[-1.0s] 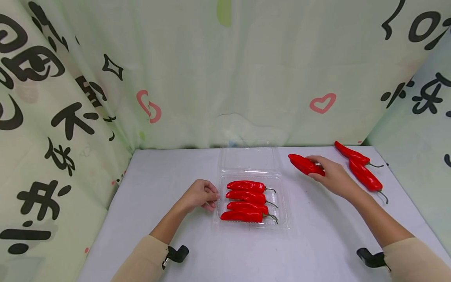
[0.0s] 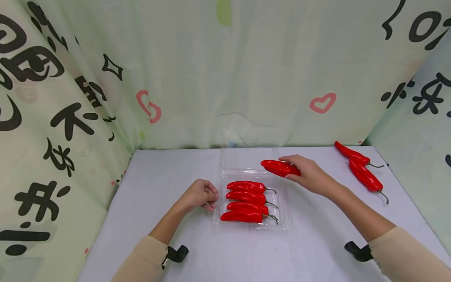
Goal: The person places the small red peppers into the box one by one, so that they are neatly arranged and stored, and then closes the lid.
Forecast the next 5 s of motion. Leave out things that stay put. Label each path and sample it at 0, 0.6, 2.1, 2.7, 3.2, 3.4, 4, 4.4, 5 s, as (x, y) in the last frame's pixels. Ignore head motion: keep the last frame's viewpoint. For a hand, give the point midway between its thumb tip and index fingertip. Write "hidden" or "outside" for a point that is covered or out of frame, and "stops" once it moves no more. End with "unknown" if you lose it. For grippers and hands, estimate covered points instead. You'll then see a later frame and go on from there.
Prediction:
red pepper: (280, 168) (268, 174) (247, 180) stops
right hand: (288, 169) (276, 174) (257, 182) (255, 184) (255, 183) (256, 183) (257, 184) (257, 184) (261, 183)

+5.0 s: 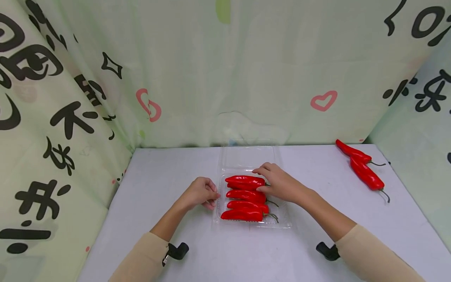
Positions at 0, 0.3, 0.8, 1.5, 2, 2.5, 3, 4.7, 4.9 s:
right hand: (261, 181) (270, 176) (293, 169) (328, 165) (348, 161) (369, 164) (374, 171) (377, 180) (376, 181)

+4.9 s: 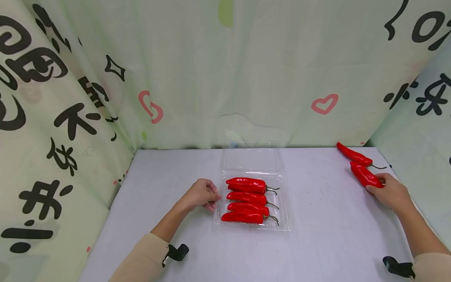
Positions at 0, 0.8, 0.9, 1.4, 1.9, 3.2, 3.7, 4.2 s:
red pepper: (366, 175) (352, 173) (349, 172) (336, 169) (321, 166) (286, 170) (275, 174) (265, 178)
right hand: (377, 184) (361, 179) (358, 178) (344, 174) (329, 171) (298, 173) (286, 177) (276, 181)

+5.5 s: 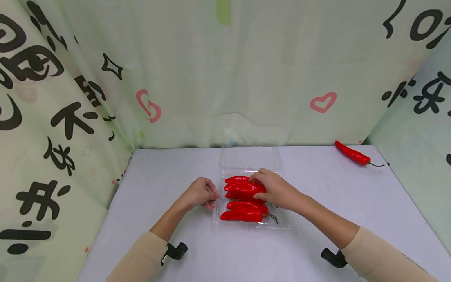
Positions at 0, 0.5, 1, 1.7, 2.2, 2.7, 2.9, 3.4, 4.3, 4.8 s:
right hand: (257, 189) (256, 192) (256, 193) (256, 195) (256, 195) (261, 190) (266, 188) (282, 180) (310, 169) (325, 166)

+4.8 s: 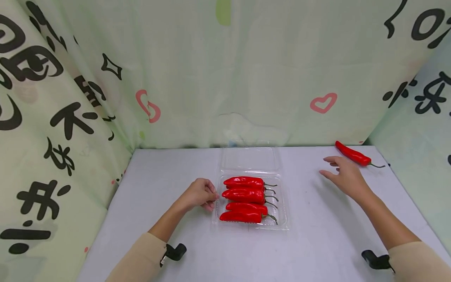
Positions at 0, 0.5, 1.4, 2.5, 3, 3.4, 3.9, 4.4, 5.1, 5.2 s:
red pepper: (353, 155) (353, 155) (353, 154) (347, 156) (347, 157) (346, 159) (345, 159) (347, 157) (344, 160) (342, 161)
right hand: (325, 167) (344, 160) (359, 156) (355, 158) (354, 160) (353, 161) (352, 162) (355, 159) (352, 163) (351, 164)

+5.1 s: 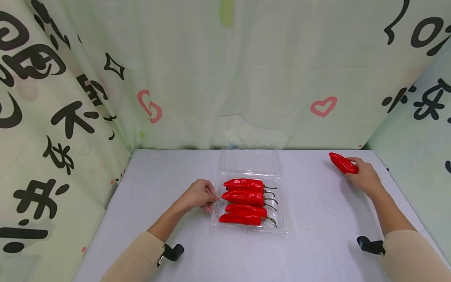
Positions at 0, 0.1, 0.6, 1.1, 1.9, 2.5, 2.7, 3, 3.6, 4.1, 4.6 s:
red pepper: (344, 164) (342, 164) (336, 167) (328, 166) (312, 169) (302, 170) (298, 171) (290, 174) (274, 182) (266, 188) (257, 194)
right hand: (351, 167) (350, 167) (342, 170) (333, 168) (318, 171) (308, 172) (304, 173) (296, 176) (281, 184) (271, 190) (265, 196)

